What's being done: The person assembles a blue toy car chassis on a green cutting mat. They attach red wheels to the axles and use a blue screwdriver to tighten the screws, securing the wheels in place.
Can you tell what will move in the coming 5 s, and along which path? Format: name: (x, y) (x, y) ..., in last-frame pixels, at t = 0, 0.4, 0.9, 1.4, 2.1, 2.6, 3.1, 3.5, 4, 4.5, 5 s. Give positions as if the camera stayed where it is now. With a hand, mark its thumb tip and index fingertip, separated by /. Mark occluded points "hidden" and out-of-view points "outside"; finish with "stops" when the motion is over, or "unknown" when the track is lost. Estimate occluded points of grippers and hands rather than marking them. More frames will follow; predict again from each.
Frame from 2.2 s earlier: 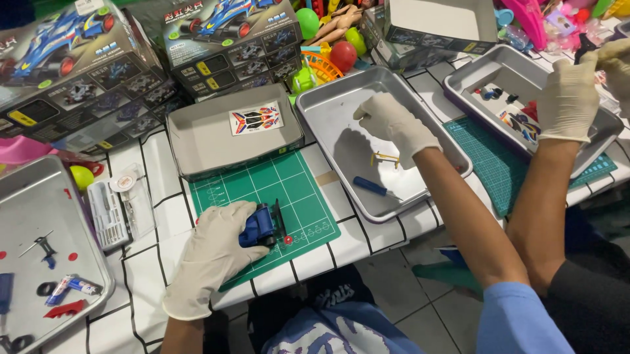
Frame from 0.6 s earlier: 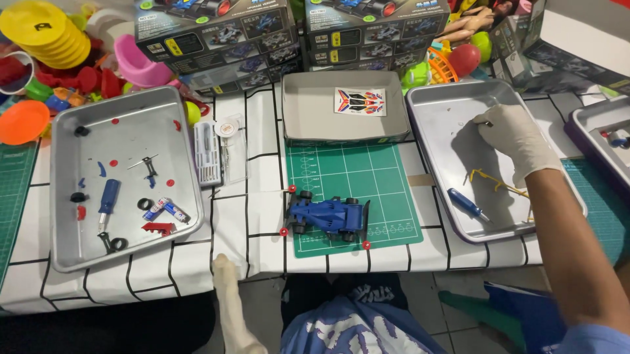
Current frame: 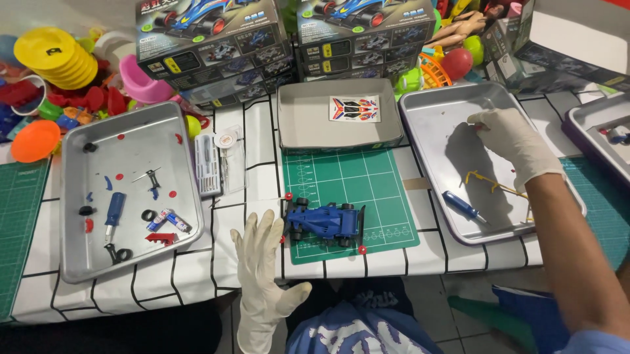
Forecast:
small red roller wheel: (477, 126) (427, 167) (364, 201) stops
tiny metal screw: hidden hidden hidden hidden hidden hidden hidden hidden (401, 289) (385, 322) (383, 298)
left hand: (312, 286)/(279, 221) (355, 253)/(327, 203) (357, 236)/(332, 205) (356, 233)/(331, 206) (354, 239)/(331, 209) (324, 305)/(303, 267) (304, 320)/(323, 282) (401, 264)/(383, 253) (406, 282)/(393, 295) (324, 289)/(314, 264) (379, 290)/(375, 301)
right hand: (483, 129)/(469, 121) (431, 174)/(428, 155) (363, 210)/(361, 186) (360, 211)/(361, 184) (464, 177)/(457, 159) (449, 131)/(444, 125) (452, 135)/(444, 116) (406, 251)/(417, 238) (404, 288)/(415, 285) (392, 303)/(411, 300) (383, 299)/(399, 292)

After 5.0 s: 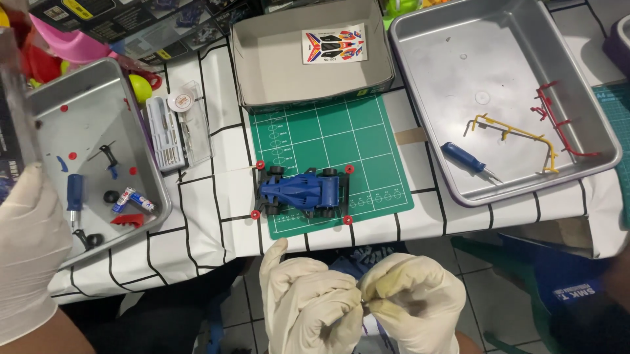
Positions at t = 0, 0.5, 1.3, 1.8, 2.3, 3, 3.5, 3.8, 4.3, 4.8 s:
tiny metal screw: (363, 304) (359, 290) hidden hidden hidden hidden hidden hidden hidden hidden
left hand: (354, 305)/(354, 308) (350, 287)/(348, 295) (306, 222)/(244, 170) (298, 211)/(262, 180) stops
right hand: (365, 303)/(386, 291) (360, 290)/(375, 278) (361, 167)/(355, 165) (362, 167)/(354, 167) (360, 170)/(353, 169) (357, 172)/(350, 170) (355, 171)/(347, 167) (360, 168)/(346, 165) (359, 170)/(349, 165) (357, 169)/(343, 165)

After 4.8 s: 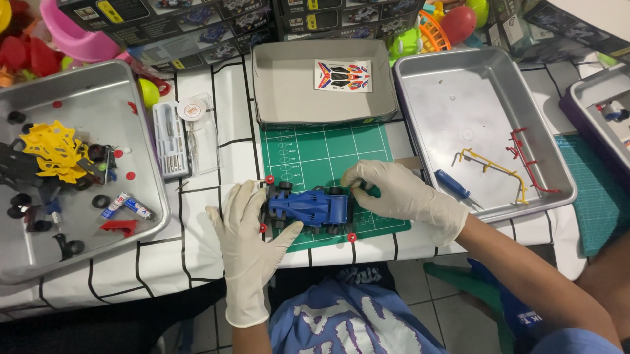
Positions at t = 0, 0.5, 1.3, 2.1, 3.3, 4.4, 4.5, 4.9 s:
left hand: (301, 224)/(267, 194) (301, 224)/(267, 194) (301, 224)/(267, 193) (301, 224)/(267, 193) (300, 224)/(265, 193) (299, 223)/(266, 192) (300, 225)/(266, 195) (318, 234)/(276, 185)
right hand: (358, 189)/(346, 184) (357, 189)/(346, 185) (358, 188)/(341, 181) (358, 188)/(347, 183) (355, 188)/(341, 181) (359, 186)/(344, 184) (367, 186)/(354, 171) (445, 189)/(453, 192)

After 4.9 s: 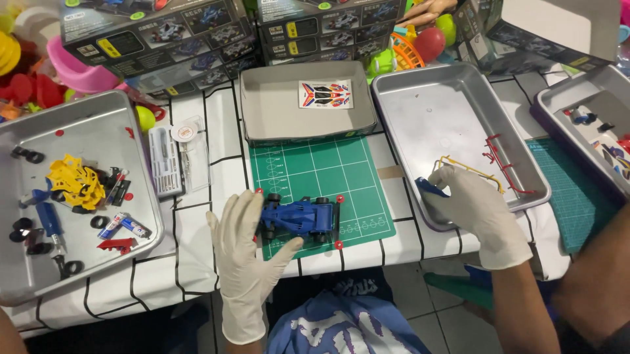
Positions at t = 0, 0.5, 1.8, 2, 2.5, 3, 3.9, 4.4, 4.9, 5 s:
blue screwdriver: (433, 190) (429, 159) (354, 171) (352, 172) (351, 170) (350, 170) (368, 167) (354, 172) stops
left hand: (303, 240)/(261, 195) (354, 236)/(327, 187) (345, 224)/(333, 198) stops
right hand: (424, 193)/(432, 196) (433, 159)/(434, 148) (356, 170)/(344, 166) (354, 171)/(342, 168) (337, 174)/(343, 166) (337, 180)/(340, 171) (360, 168)/(356, 158) (344, 172)/(344, 170) (342, 178)/(341, 173) (347, 175)/(342, 170)

